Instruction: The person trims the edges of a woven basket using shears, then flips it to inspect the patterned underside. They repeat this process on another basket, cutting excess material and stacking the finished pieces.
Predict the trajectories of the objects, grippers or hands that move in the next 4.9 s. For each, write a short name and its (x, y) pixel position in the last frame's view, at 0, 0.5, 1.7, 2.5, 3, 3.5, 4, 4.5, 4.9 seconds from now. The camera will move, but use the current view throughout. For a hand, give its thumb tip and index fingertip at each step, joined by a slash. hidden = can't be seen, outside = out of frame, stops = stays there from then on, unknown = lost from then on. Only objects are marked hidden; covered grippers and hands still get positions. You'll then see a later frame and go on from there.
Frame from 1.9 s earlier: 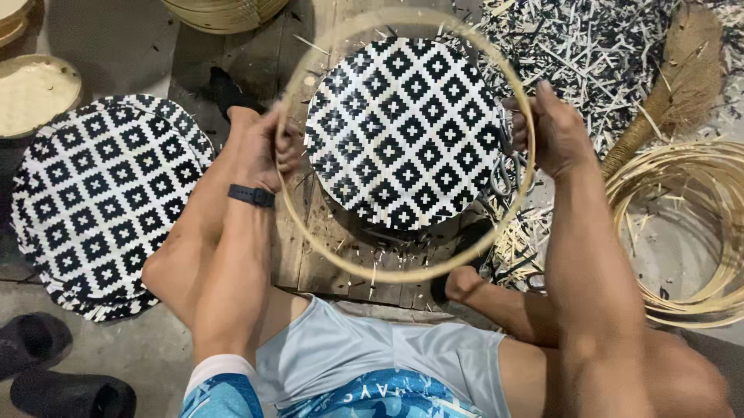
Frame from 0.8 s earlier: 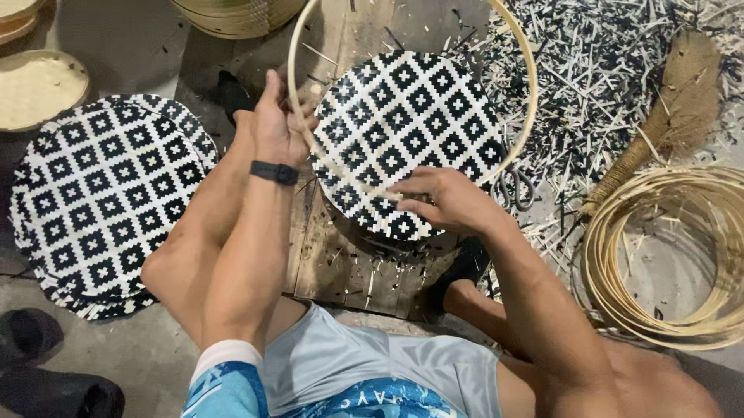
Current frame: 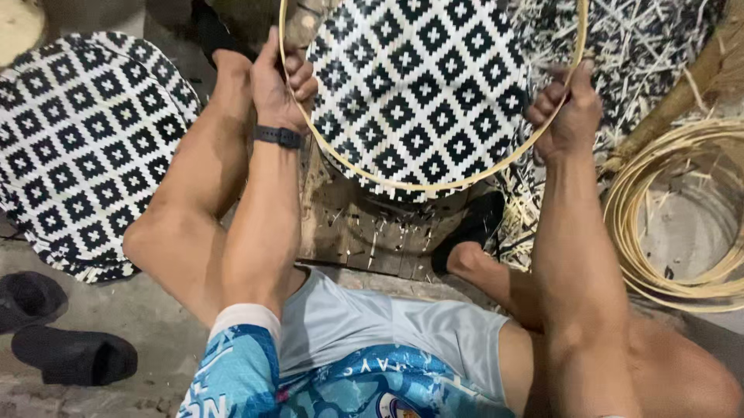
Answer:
thin bamboo hoop: (431, 49) (425, 92) (413, 118) (424, 106) (407, 114) (408, 120) (405, 141) stops
black-and-white woven round mat: (418, 87) (418, 87) (418, 87) (418, 87) (445, 84) (443, 91) (429, 111) (420, 120) (417, 126)
left hand: (268, 32)/(286, 50) (320, 74)/(315, 72) (321, 85)/(314, 81) (334, 91)/(326, 90) (441, 2)/(437, 2) (439, 10)/(435, 7) (422, 25)/(410, 39) (418, 27)/(400, 44) (419, 29)/(402, 47)
right hand: (589, 65)/(555, 76) (525, 104)/(536, 81) (503, 113)/(506, 110) (510, 115)/(518, 110) (394, 199)/(391, 153) (388, 189)/(395, 153) (452, 40)/(456, 29) (483, 46)/(486, 62) (487, 70)/(475, 92)

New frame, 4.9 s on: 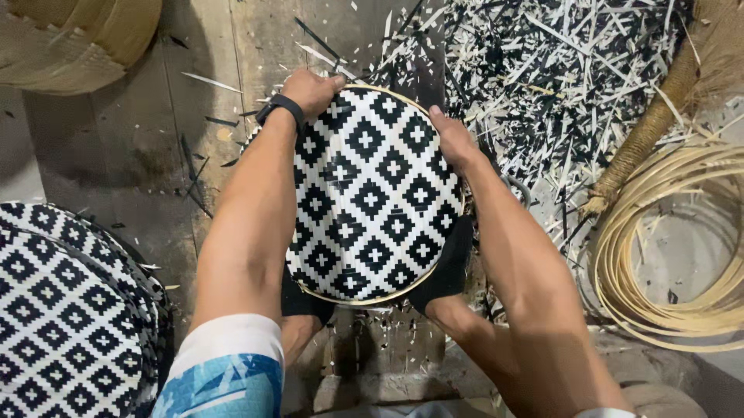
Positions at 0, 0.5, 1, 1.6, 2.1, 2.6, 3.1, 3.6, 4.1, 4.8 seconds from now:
thin bamboo hoop: (366, 194) (360, 201) (355, 212) (361, 205) (373, 208) (354, 185) (348, 218) (380, 208) (368, 261) (365, 249)
black-and-white woven round mat: (366, 194) (360, 202) (345, 215) (349, 212) (364, 214) (354, 185) (348, 218) (381, 226) (368, 261) (365, 249)
round wooden mold with handle: hidden hidden hidden hidden hidden hidden hidden (371, 171) (367, 257) (364, 245)
left hand: (341, 79)/(327, 100) (339, 85)/(319, 90) (230, 187)/(230, 200) (225, 181)/(244, 190) (248, 174)/(252, 184) (219, 199)/(216, 200) (222, 208)/(240, 213) (166, 197)/(202, 192) (254, 224)/(261, 220) (353, 261)/(289, 250)
right hand: (435, 107)/(428, 125) (388, 66)/(391, 76) (260, 131)/(309, 131) (241, 157)/(288, 142) (268, 153)/(288, 128) (558, 293)/(574, 277) (462, 195)/(451, 198) (590, 180)/(532, 183) (496, 224)/(480, 219) (375, 246)/(363, 202)

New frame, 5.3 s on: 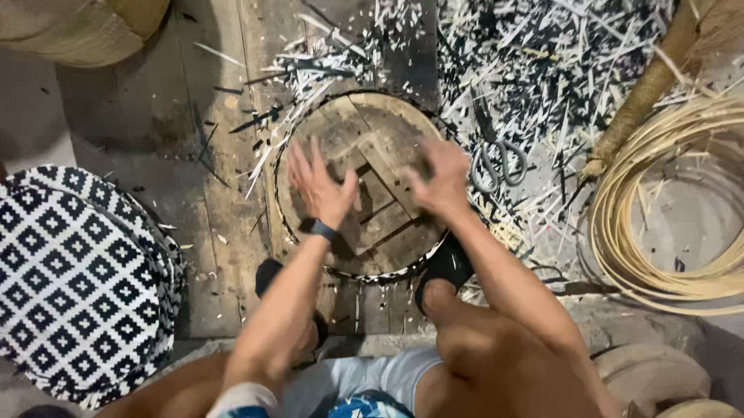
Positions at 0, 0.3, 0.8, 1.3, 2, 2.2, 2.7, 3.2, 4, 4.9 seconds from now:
thin bamboo hoop: (366, 186) (370, 184) (375, 173) (362, 178) (354, 168) (351, 166) (342, 155) (342, 158) (342, 162) (349, 169)
black-and-white woven round mat: (366, 186) (370, 184) (375, 173) (362, 178) (354, 168) (351, 166) (342, 155) (342, 158) (342, 162) (349, 169)
round wooden mold with handle: (369, 185) (374, 186) (377, 176) (361, 178) (354, 168) (352, 167) (342, 155) (343, 158) (343, 162) (348, 169)
large gray-handled shears: (493, 149) (493, 149) (493, 149) (485, 144) (463, 181) (466, 178) (462, 192) (460, 162) (460, 156) (453, 143)
left hand: (352, 165)/(315, 131) (400, 116)/(395, 76) (406, 120)/(401, 87) (349, 193)/(291, 170) (336, 162)/(309, 119) (335, 162)/(309, 119) (336, 146)/(305, 109) (336, 186)/(277, 186) (325, 185)/(275, 157) (323, 178)/(284, 137)
right hand: (405, 170)/(419, 136) (420, 155)/(448, 142) (420, 149)/(445, 154) (485, 177)/(509, 154) (465, 194)/(478, 194) (466, 187)/(480, 187) (461, 197)/(474, 199) (459, 169)/(474, 165) (468, 169)/(473, 173) (468, 156)/(473, 158)

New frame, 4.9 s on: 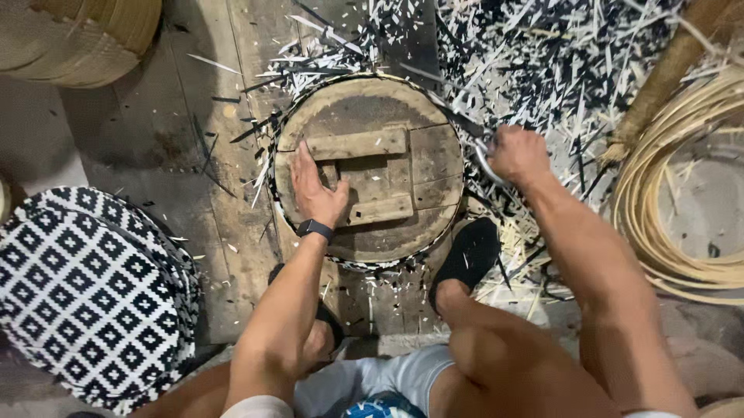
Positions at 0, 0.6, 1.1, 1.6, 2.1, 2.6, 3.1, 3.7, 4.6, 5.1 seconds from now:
thin bamboo hoop: (367, 171) (368, 185) (370, 183) (365, 183) (366, 179) (355, 178) stops
black-and-white woven round mat: (367, 171) (368, 185) (370, 183) (365, 183) (366, 179) (355, 178) stops
round wooden mold with handle: (367, 171) (368, 185) (370, 183) (365, 183) (366, 179) (355, 178) stops
large gray-handled shears: (479, 137) (483, 154) (466, 125) (471, 145) (473, 151) (476, 167) (461, 138) (456, 151) (460, 151) (435, 113)
left hand: (342, 181)/(300, 141) (338, 185)/(316, 134) (339, 186)/(318, 134) (338, 179)/(285, 156) (348, 205)/(292, 184) (333, 196)/(289, 157) (330, 193)/(292, 153) (332, 186)/(314, 137) (333, 189)/(275, 182) (337, 206)/(285, 191)
right hand: (496, 150)/(502, 152) (491, 166)/(509, 161) (474, 137)/(495, 126) (485, 158)/(502, 151) (486, 162)/(497, 159) (491, 175)/(498, 180) (473, 148)/(483, 147) (463, 164)/(479, 153) (466, 165)/(483, 150) (452, 138)/(469, 117)

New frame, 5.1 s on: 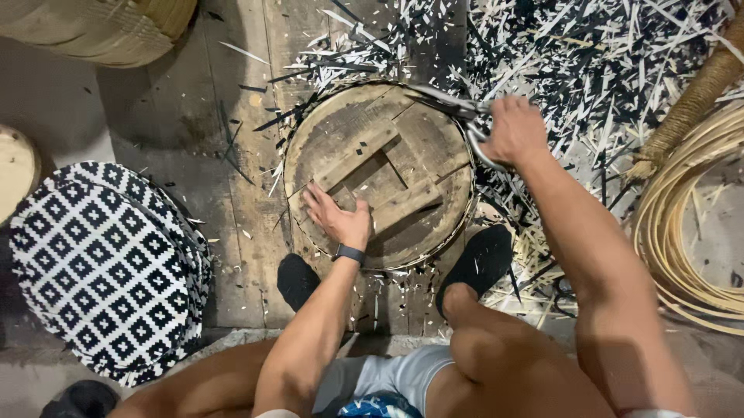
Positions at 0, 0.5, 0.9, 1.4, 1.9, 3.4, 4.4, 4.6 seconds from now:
round wooden mold with handle: (379, 175) (379, 178) (382, 179) (376, 184) (381, 185) (376, 190) (395, 176) (395, 176)
large gray-handled shears: (465, 111) (479, 146) (474, 121) (487, 155) (474, 128) (481, 149) (487, 112) (531, 131)
left hand: (361, 201)/(311, 183) (351, 195)/(316, 161) (354, 196)/(317, 161) (348, 188)/(332, 142) (351, 189)/(338, 141) (348, 204)/(308, 169) (349, 203)/(307, 170) (343, 185)/(311, 160)
right hand: (481, 137)/(500, 116) (495, 161)/(508, 146) (494, 136)/(503, 125) (500, 164)/(510, 155) (483, 140)/(498, 127) (488, 166)/(504, 154) (491, 131)/(496, 124) (528, 157)/(551, 151)

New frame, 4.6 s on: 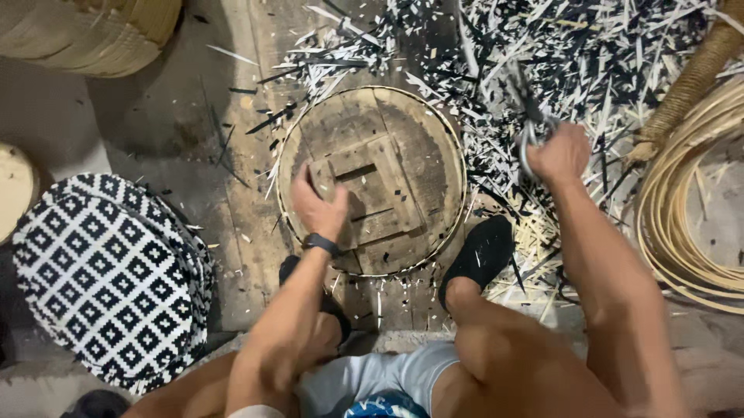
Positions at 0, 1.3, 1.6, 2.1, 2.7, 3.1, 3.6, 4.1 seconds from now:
thin bamboo hoop: (372, 181) (389, 176) (390, 175) (385, 169) (390, 150) (397, 144) (399, 152) (398, 145)
black-and-white woven round mat: (372, 181) (389, 176) (390, 175) (385, 169) (390, 150) (397, 144) (399, 152) (398, 145)
large gray-handled shears: (530, 114) (562, 137) stops
left hand: (338, 181)/(304, 158) (358, 88)/(348, 81) (352, 92)/(336, 90) (299, 128)/(292, 129) (303, 184)/(295, 188) (356, 228)/(360, 230) (347, 225)/(352, 226) (332, 216)/(341, 215)
right hand: (528, 141)/(552, 133) (467, 192)/(476, 186) (474, 193)/(482, 187) (469, 192)/(478, 184) (482, 162)/(491, 151) (482, 187)/(484, 189) (477, 202)/(483, 209) (430, 181)/(438, 156)

